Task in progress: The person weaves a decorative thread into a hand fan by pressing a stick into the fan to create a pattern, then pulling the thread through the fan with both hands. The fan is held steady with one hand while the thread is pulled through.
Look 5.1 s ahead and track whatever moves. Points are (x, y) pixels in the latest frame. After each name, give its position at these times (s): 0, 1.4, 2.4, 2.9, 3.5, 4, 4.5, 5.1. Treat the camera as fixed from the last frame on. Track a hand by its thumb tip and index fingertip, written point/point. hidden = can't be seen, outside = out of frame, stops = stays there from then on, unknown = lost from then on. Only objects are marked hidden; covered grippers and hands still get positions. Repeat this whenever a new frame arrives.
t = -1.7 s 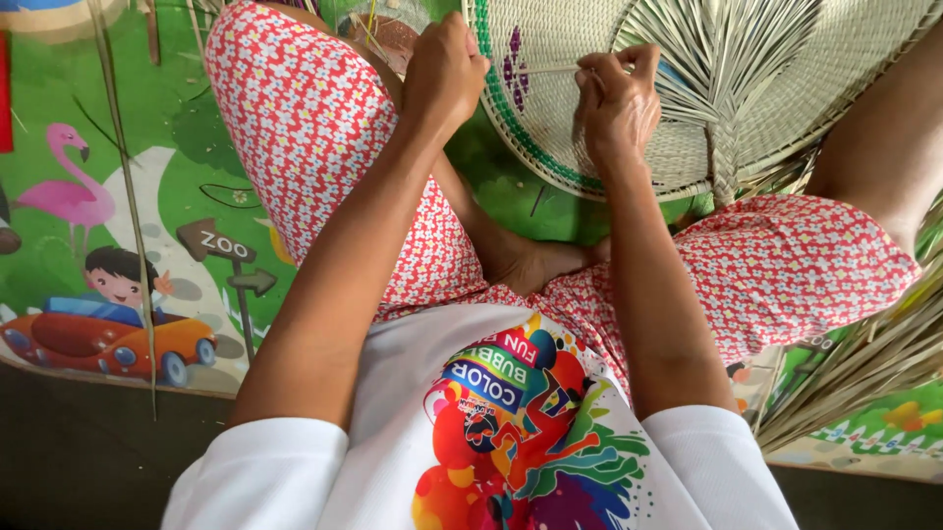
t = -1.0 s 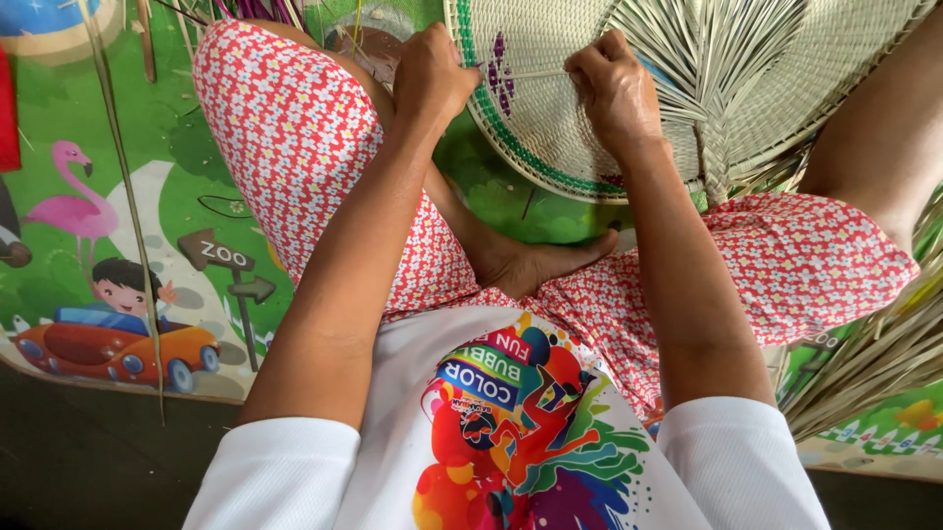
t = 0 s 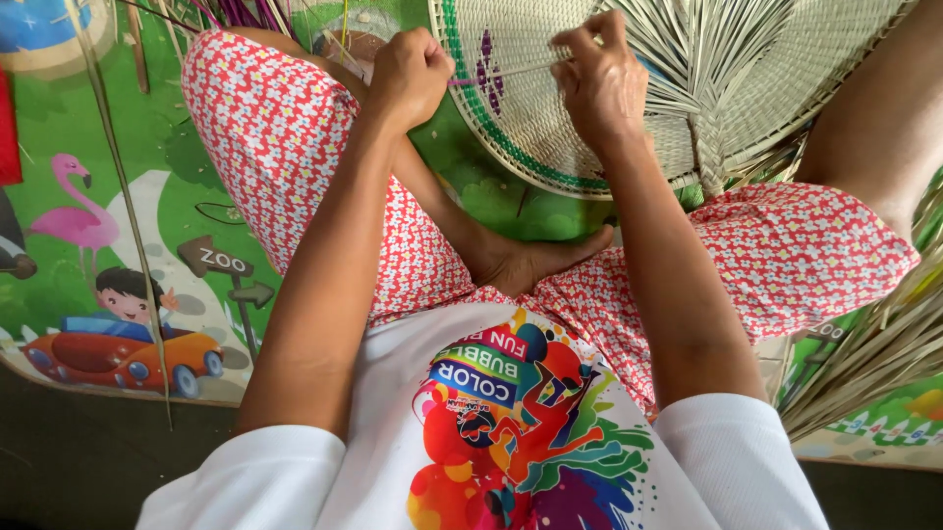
thin wooden stick: (533, 68) (537, 68) (536, 71) (535, 71) (537, 70) (537, 72) (540, 71) (625, 56)
purple straw thread: (461, 82) (467, 75) (464, 83) (467, 83) (466, 82) (467, 84) (471, 83) (480, 87)
left hand: (448, 60)/(441, 75) (452, 78)/(449, 90) (442, 77)/(445, 92) (442, 79)/(444, 95) (444, 80)/(445, 94) (445, 77)/(448, 88) (447, 79)/(453, 92) (459, 84)/(456, 86)
right hand: (550, 63)/(558, 48) (555, 75)/(558, 51) (565, 63)/(564, 63) (566, 64)/(565, 61) (565, 62)/(566, 62) (570, 63)/(570, 65) (575, 67)/(574, 66) (622, 54)/(623, 44)

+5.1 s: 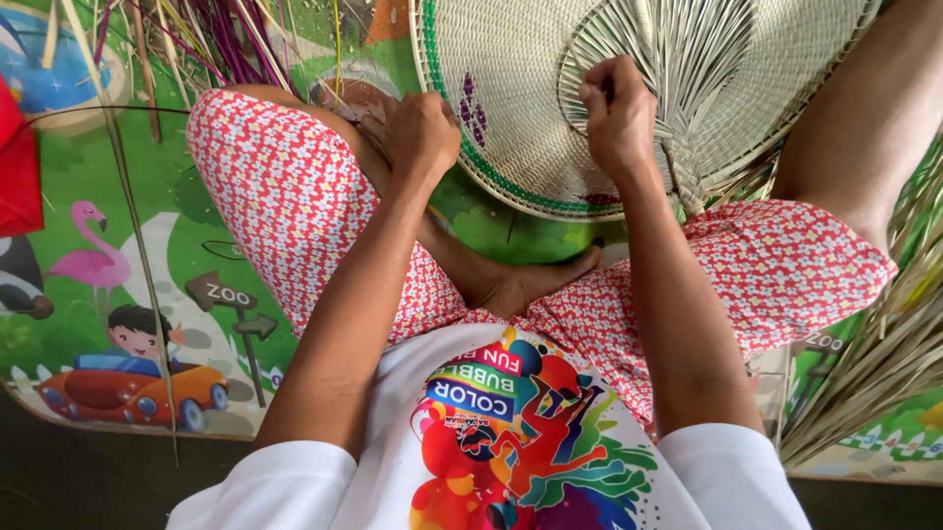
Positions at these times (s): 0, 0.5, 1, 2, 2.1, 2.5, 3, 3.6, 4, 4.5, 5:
thin wooden stick: (592, 91) (519, 125) (524, 147) (534, 192) (539, 188) (516, 214) (548, 93) (537, 90) (529, 88) (512, 78) (510, 83)
purple straw thread: (463, 124) (477, 121) (524, 102) (558, 101) (558, 101) (558, 101) (547, 105) (551, 88) (511, 105) (604, 68) (597, 77)
left hand: (444, 122)/(441, 124) (450, 115)/(441, 119) (441, 115)/(435, 114) (472, 214)/(471, 169) (478, 214)/(473, 168) (489, 183)/(489, 189) (385, 125)/(394, 118) (424, 122)/(410, 125) (419, 117)/(420, 130) (422, 119)/(419, 134) (419, 117)/(413, 126)
right hand: (590, 89)/(590, 80) (493, 126)/(507, 122) (617, 77)/(612, 86) (531, 196)/(531, 197) (537, 193)/(543, 208) (488, 212)/(514, 207) (537, 110)/(557, 87) (609, 87)/(612, 66) (530, 97)/(546, 101) (521, 78)/(530, 100) (511, 93)/(527, 99)

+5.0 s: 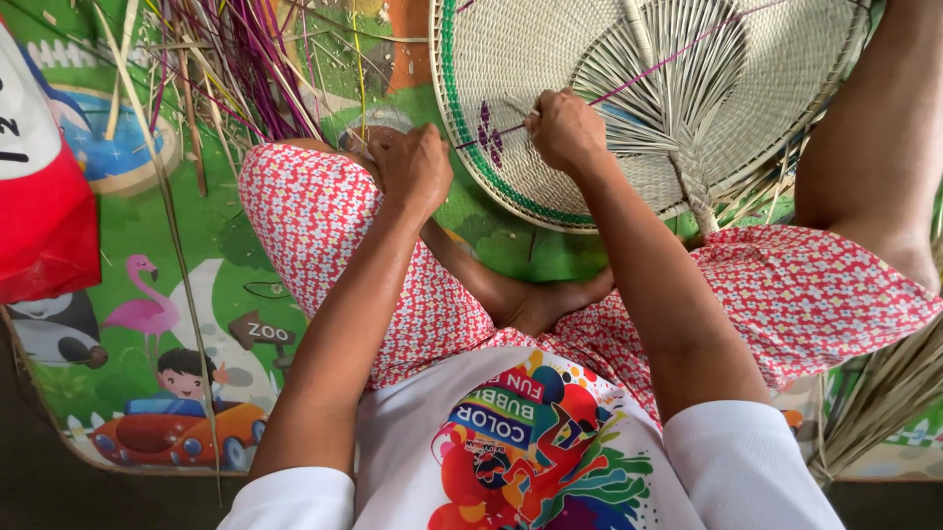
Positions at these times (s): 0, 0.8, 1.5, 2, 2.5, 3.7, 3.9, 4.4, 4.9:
thin wooden stick: (523, 110) (520, 113) (521, 110) (521, 110) (520, 110) (534, 109) (581, 112) (595, 125) (589, 122)
purple straw thread: (604, 97) (594, 102) (594, 100) (599, 99) (598, 100) (601, 89) (581, 120) (588, 133) (576, 128)
left hand: (442, 148)/(438, 157) (444, 201)/(439, 193) (443, 203)/(440, 195) (442, 203)/(440, 196) (441, 202)/(437, 191) (441, 205)/(439, 197) (467, 173)/(456, 167) (452, 132)/(454, 135) (465, 137)/(457, 138)
right hand: (525, 119)/(540, 123) (517, 124)/(532, 126) (520, 130)/(530, 126) (522, 123)/(528, 126) (523, 125)/(528, 126) (526, 133)/(536, 113) (573, 137)/(586, 109) (582, 137)/(593, 135) (584, 127)/(596, 135)

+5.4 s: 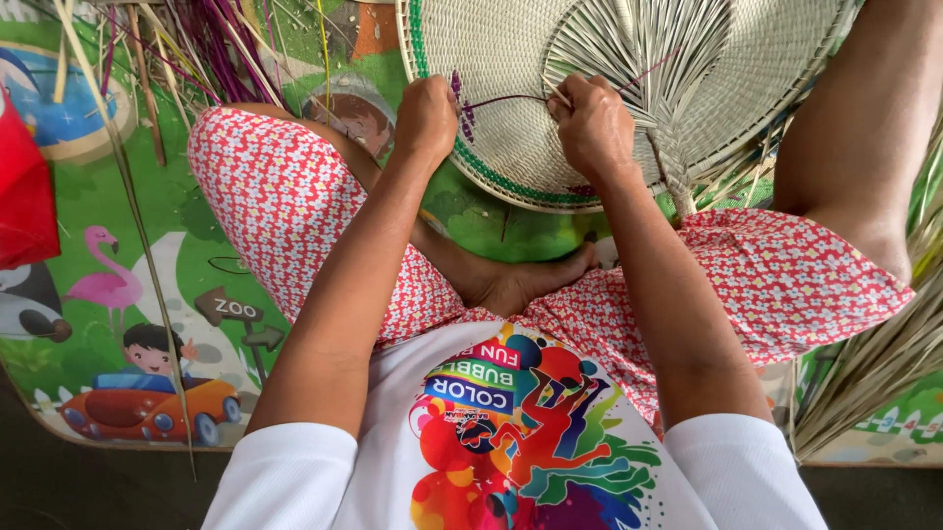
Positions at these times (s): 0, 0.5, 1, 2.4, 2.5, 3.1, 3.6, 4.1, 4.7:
thin wooden stick: (560, 97) (555, 123) (550, 156) (561, 151) (562, 149) (635, 167) (559, 177) (566, 156) (531, 168)
purple straw thread: (545, 100) (528, 122) (507, 149) (496, 164) (494, 168) (377, 99) (430, 133) (429, 130) (433, 114)
left hand: (452, 102)/(452, 111) (443, 102)/(449, 107) (495, 132)/(491, 133) (480, 188)/(486, 182) (477, 194)/(469, 194) (357, 111)/(345, 117) (404, 129)/(405, 143) (405, 126)/(406, 142) (407, 117)/(404, 128)
right hand: (551, 99)/(563, 106) (530, 149)/(522, 171) (519, 157)/(534, 166) (489, 172)/(507, 180) (484, 179)/(509, 184) (604, 169)/(616, 174) (557, 181)/(554, 176) (573, 171)/(569, 164) (547, 180)/(550, 173)

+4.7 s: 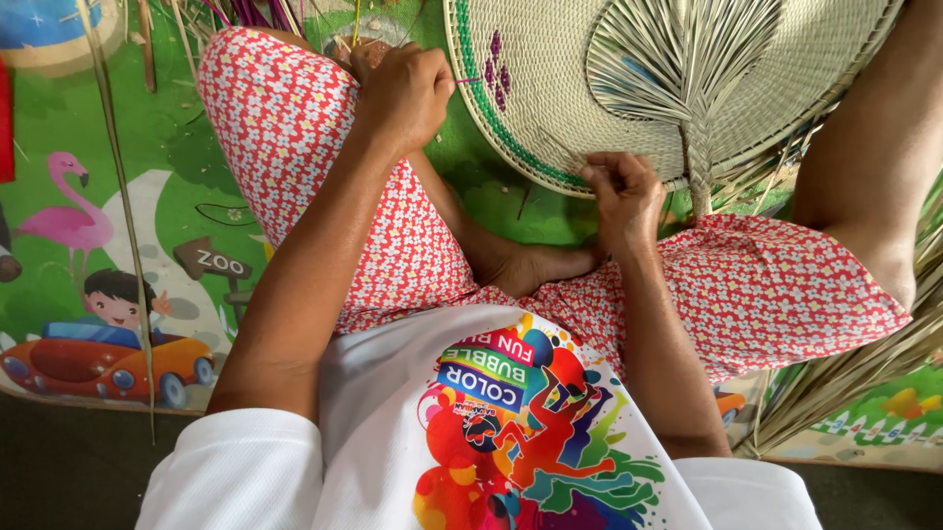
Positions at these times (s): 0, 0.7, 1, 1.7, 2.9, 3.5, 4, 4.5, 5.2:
thin wooden stick: (570, 153) (537, 70) (538, 73) (560, 68) (546, 76) (545, 67) (545, 71) (542, 70) (538, 73)
purple straw thread: (466, 81) (489, 60) (491, 60) (488, 53) (438, 47) stops
left hand: (446, 79)/(442, 92) (478, 73)/(474, 77) (479, 67)/(477, 70) (479, 69)/(469, 75) (459, 147)/(462, 134) (462, 152)/(468, 132) (467, 148)/(470, 127) (464, 151)/(464, 134) (462, 156)/(464, 140)
right hand: (586, 168)/(590, 161) (542, 72)/(561, 63) (540, 72)/(550, 60) (583, 65)/(590, 59) (558, 70)/(564, 66) (553, 63)/(555, 60) (556, 65)/(560, 62) stops

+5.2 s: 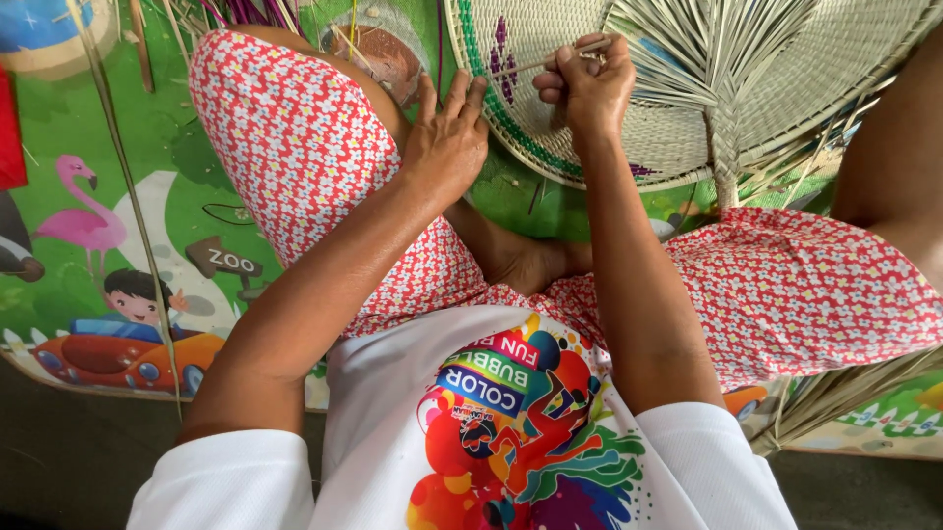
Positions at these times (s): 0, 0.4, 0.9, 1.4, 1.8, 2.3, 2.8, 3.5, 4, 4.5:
thin wooden stick: (551, 59) (548, 60) (544, 68) (537, 78) (537, 76) (541, 75) (542, 74) (545, 74) (546, 73) (593, 41)
purple straw thread: (439, 44) (439, 44) (439, 44) (439, 44) (487, 91) (487, 83) (485, 82) (489, 80) stops
left hand: (471, 148)/(474, 131) (469, 151)/(480, 132) (467, 142)/(476, 125) (467, 144)/(471, 132) (462, 87)/(461, 101) (460, 81)/(454, 102) (456, 76)/(449, 88) (458, 77)/(454, 89) (466, 78)/(460, 88) (468, 75)/(462, 84)
right hand: (565, 46)/(579, 42) (557, 47)/(583, 57) (557, 60)/(614, 61) (572, 75)/(562, 76) (576, 74)/(565, 73) (570, 75)/(566, 69) (574, 74)/(568, 68) (578, 75)/(574, 68) (579, 75)/(575, 66) (621, 42)/(612, 40)

